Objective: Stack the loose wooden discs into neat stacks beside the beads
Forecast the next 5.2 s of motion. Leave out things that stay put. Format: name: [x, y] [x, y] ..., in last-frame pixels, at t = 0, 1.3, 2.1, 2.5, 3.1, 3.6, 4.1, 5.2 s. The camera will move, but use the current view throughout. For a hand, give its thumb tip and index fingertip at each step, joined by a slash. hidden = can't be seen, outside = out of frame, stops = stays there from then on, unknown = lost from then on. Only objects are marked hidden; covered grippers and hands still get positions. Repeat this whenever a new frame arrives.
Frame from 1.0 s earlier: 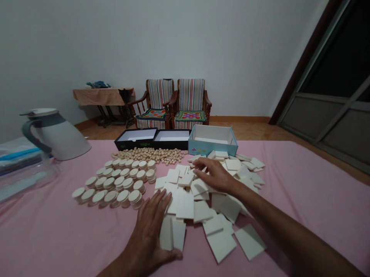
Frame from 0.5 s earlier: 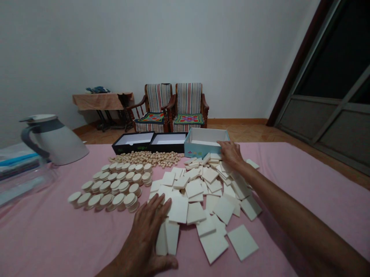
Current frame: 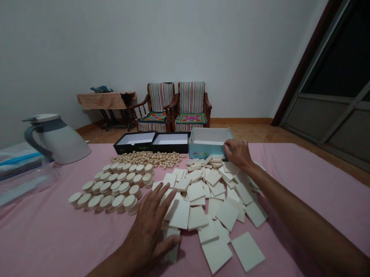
pile of square wooden tiles: [207, 200] [207, 198] [213, 207] [216, 205] [215, 205] [219, 207] [224, 211] [224, 212]
left hand: [179, 235]/[175, 194] [200, 170]/[205, 168] [202, 189]/[214, 182] [197, 206]/[207, 193] [219, 183]/[216, 168] [219, 190]/[222, 177] [215, 212]/[231, 198] [215, 194]/[218, 190]
right hand: [225, 146]/[224, 146] [212, 171]/[209, 162] [241, 198]/[229, 186] [268, 199]/[254, 188] [228, 166]/[235, 158] [245, 176]/[238, 174] [258, 194]/[243, 183] [252, 179]/[246, 172]

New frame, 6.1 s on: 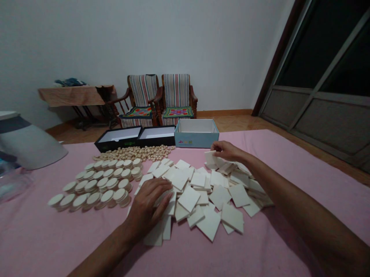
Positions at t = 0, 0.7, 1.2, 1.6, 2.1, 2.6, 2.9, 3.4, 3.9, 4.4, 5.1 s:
square wooden tile: [210, 156] [185, 154] stops
square wooden tile: hidden hidden hidden hidden hidden hidden hidden hidden [183, 167] [183, 166] [185, 155]
left hand: [168, 196]/[173, 191] [160, 199]/[166, 192] stops
right hand: [216, 155]/[212, 155] [199, 152]/[200, 149] [208, 156]/[212, 154] [248, 141]/[249, 136] [199, 138]/[193, 134] [202, 140]/[197, 139] [202, 141]/[197, 140] [191, 150]/[190, 150] [191, 160]/[186, 157] [189, 170]/[176, 166] [188, 159]/[186, 152]

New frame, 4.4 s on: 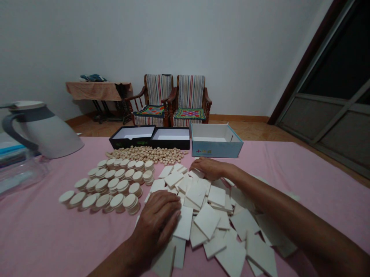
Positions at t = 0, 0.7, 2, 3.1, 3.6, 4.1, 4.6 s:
square wooden tile: [196, 172] [199, 160] stops
square wooden tile: hidden [178, 167] [174, 168] [176, 159] [189, 159] stops
left hand: [176, 213]/[183, 209] [175, 213]/[182, 209] [170, 201]/[176, 197] stops
right hand: [204, 178]/[190, 172] [202, 165]/[201, 158] [175, 173]/[174, 166] [174, 165]/[182, 158] [186, 158]/[195, 156] [194, 166]/[188, 164] [190, 166]/[185, 158]

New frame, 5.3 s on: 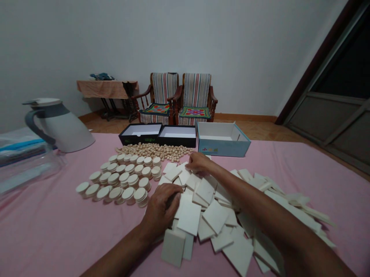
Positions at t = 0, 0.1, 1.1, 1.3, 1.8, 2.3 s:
square wooden tile: [173, 173] [173, 173] [183, 162] [196, 156] stops
left hand: [179, 194]/[184, 192] [177, 193]/[182, 190] [180, 172]/[185, 157] [195, 166]/[196, 152] [195, 168]/[195, 158] [178, 167]/[189, 163]
right hand: [190, 168]/[191, 166] [195, 167]/[195, 167] [244, 192]/[239, 194] [244, 193]/[240, 195] stops

